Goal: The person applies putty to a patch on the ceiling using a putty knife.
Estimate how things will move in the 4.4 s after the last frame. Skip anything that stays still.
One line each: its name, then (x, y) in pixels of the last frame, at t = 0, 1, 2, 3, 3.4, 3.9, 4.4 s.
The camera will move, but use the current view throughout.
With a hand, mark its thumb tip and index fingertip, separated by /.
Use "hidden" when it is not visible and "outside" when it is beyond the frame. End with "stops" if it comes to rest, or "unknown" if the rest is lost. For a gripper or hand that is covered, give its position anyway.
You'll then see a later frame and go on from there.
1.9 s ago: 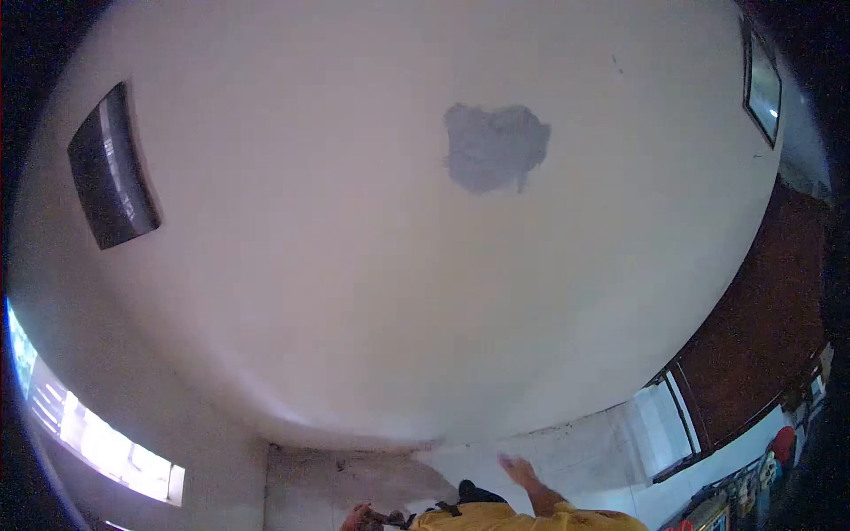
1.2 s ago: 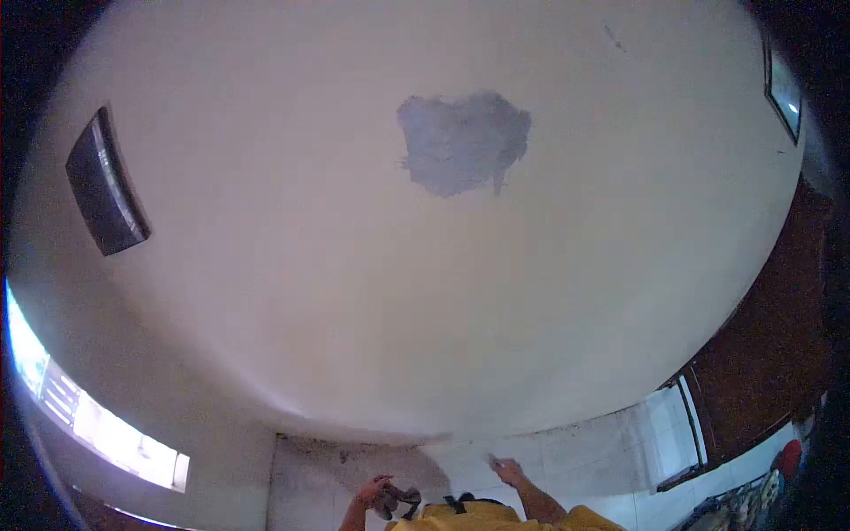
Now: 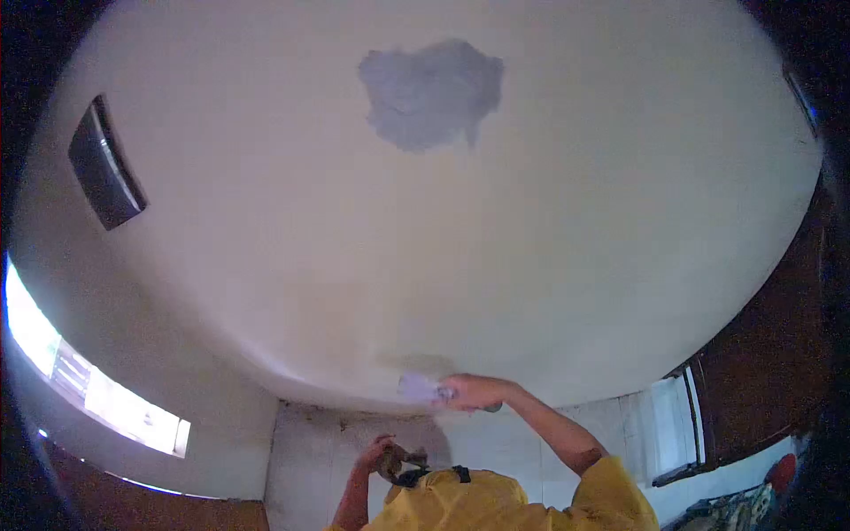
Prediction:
metal putty knife: (436, 392) (531, 463) (535, 470) (489, 455) (424, 422) hidden hidden
crumpled gray-brown rag: (393, 462) (355, 479) (359, 484) (360, 484) (375, 478) hidden hidden
left hand: (389, 442)/(394, 437) (355, 459)/(365, 460) (358, 461)/(367, 463) (363, 464)/(369, 463) (395, 470)/(403, 470) (389, 442)/(397, 440) (413, 409)/(418, 406)
right hand: (440, 405)/(438, 397) (516, 474)/(520, 473) (511, 475)/(514, 479) (476, 462)/(481, 461) (422, 426)/(435, 429) (510, 427)/(514, 432) (486, 362)/(491, 366)

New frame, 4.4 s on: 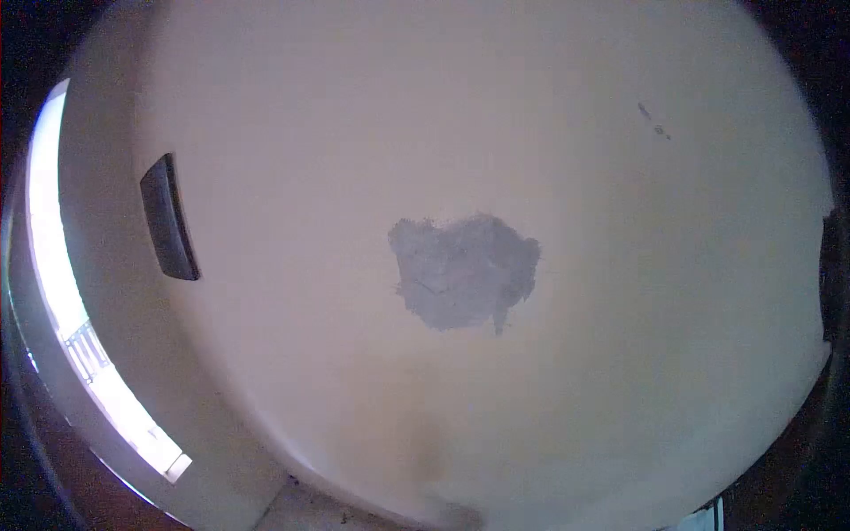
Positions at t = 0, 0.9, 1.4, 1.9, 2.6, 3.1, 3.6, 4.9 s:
metal putty knife: hidden outside (477, 503) (436, 294) (432, 280) (423, 287) (446, 274) (399, 268)
left hand: (406, 523)/(413, 522) outside outside outside outside outside stops
right hand: (497, 494)/(502, 498) outside (471, 518)/(483, 516) (435, 311)/(485, 310) (434, 292)/(485, 283) (417, 300)/(473, 285) (435, 286)/(494, 270) (396, 277)/(454, 261)

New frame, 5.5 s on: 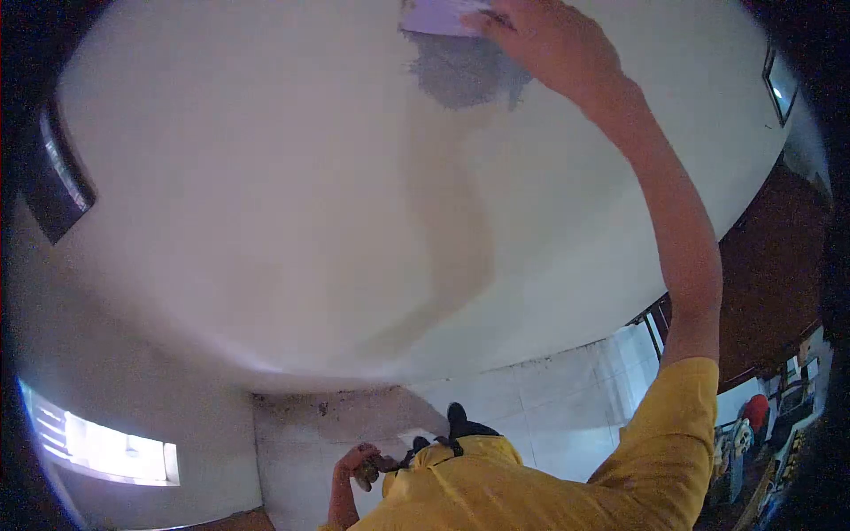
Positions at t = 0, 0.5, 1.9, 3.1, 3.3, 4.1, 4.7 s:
metal putty knife: (461, 15) (453, 14) outside (454, 3) (453, 4) (491, 125) (507, 205)
crumpled gray-brown rag: (369, 470) (371, 471) (369, 469) (376, 476) (377, 477) (382, 476) (386, 475)
right hand: (484, 19)/(516, 24) (472, 15)/(511, 22) outside unknown

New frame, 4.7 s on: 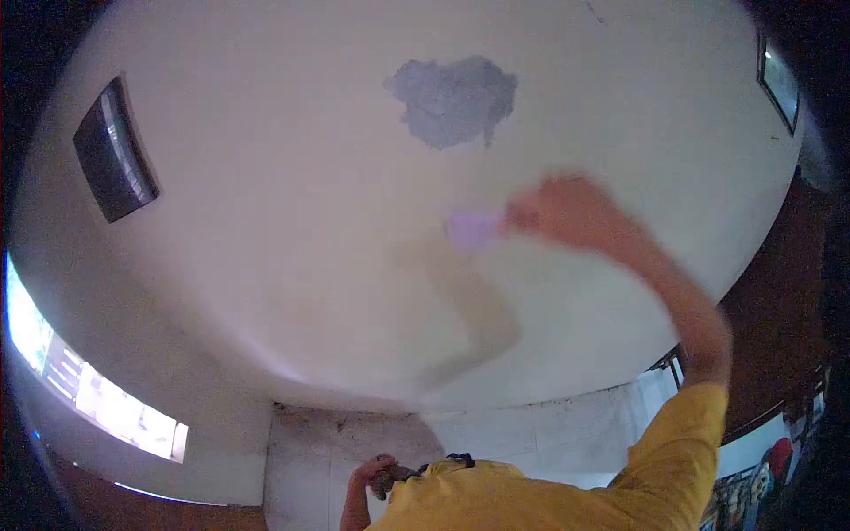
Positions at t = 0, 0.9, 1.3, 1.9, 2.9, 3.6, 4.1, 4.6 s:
metal putty knife: (494, 226) (490, 395) (488, 418) (476, 403) (481, 114) (488, 108) (490, 101) (491, 111)
crumpled gray-brown rag: (385, 481) (411, 499) (394, 481) hidden (379, 436) stops
left hand: (394, 466)/(398, 464) (418, 473)/(421, 475) (397, 462)/(402, 464) (381, 420)/(386, 422) stops
right hand: (505, 228)/(525, 219) (519, 467)/(517, 472) (486, 427)/(488, 425) (475, 404)/(482, 413) (483, 119)/(510, 109) (481, 115)/(513, 109) (485, 108)/(517, 101) (485, 117)/(516, 108)

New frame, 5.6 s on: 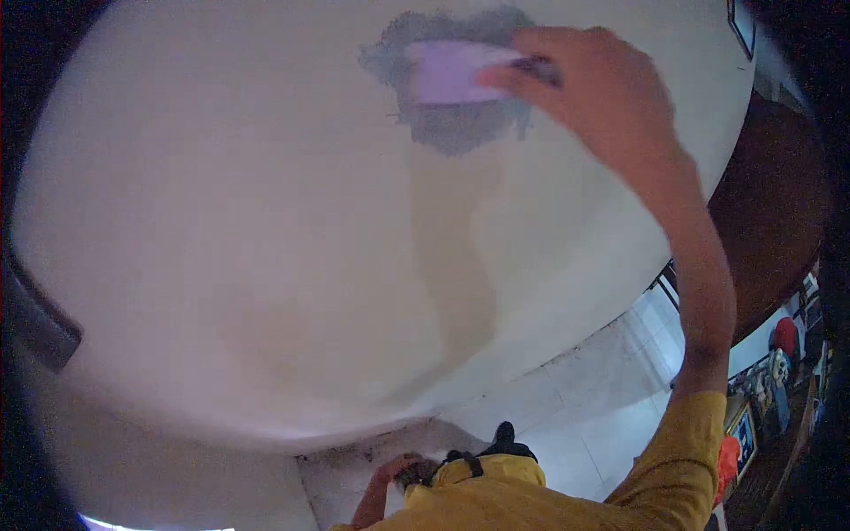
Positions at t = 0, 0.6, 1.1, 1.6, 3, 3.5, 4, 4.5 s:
metal putty knife: (486, 70) (464, 91) (465, 91) (458, 87) (443, 88) (457, 78) (425, 84) (426, 97)
crumpled gray-brown rag: (416, 474) (420, 468) (419, 469) (418, 468) (421, 481) (423, 477) (426, 481) (432, 482)
left hand: (416, 471)/(426, 460) (418, 461)/(432, 457) (419, 460)/(428, 458) (420, 459)/(425, 457) (426, 468)/(433, 471) (430, 469)/(433, 465) stops
right hand: (491, 80)/(534, 65) (471, 97)/(510, 77) (469, 102)/(516, 88) (461, 100)/(499, 86) (437, 109)/(482, 80) (451, 98)/(494, 66) (436, 89)/(470, 60) (441, 85)/(464, 57)

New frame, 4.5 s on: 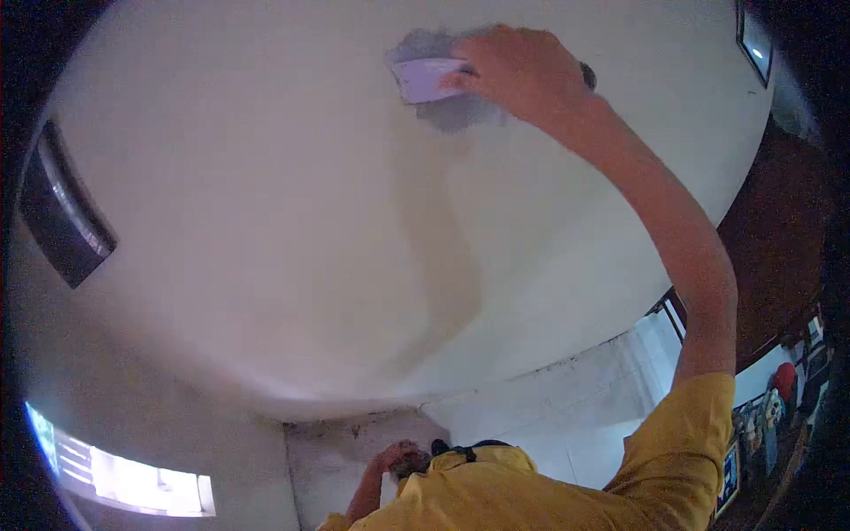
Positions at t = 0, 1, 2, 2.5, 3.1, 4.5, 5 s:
metal putty knife: (448, 76) (487, 380) (476, 212) (477, 116) (458, 147) (517, 152) (505, 158)
crumpled gray-brown rag: (410, 463) (411, 493) (369, 445) (385, 445) (401, 445) (390, 457) (391, 457)
left hand: (414, 451)/(419, 449) (414, 470)/(414, 467) (373, 428)/(378, 430) (386, 434)/(389, 440) (408, 433)/(412, 433) (393, 443)/(398, 442) (393, 445)/(397, 442)
right hand: (461, 66)/(484, 47) (491, 386)/(500, 389) (463, 225)/(491, 220) (472, 122)/(507, 112) (458, 154)/(490, 143) (511, 164)/(551, 164) (499, 171)/(539, 166)

